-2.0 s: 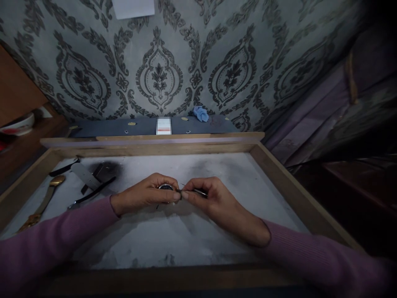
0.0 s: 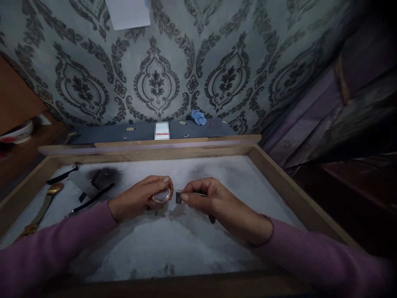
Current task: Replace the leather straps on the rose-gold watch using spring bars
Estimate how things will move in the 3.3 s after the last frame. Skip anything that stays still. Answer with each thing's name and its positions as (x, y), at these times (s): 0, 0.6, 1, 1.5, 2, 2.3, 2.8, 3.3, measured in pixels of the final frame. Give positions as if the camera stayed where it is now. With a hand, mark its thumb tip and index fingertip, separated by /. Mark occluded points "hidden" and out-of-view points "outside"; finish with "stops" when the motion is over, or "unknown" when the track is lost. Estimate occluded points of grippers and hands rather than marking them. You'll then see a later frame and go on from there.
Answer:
left hand: (174, 178)/(170, 197) (172, 176)/(164, 195) (168, 183)/(163, 194) (167, 183)/(155, 194) (171, 186)/(162, 196) (170, 187)/(167, 196) stops

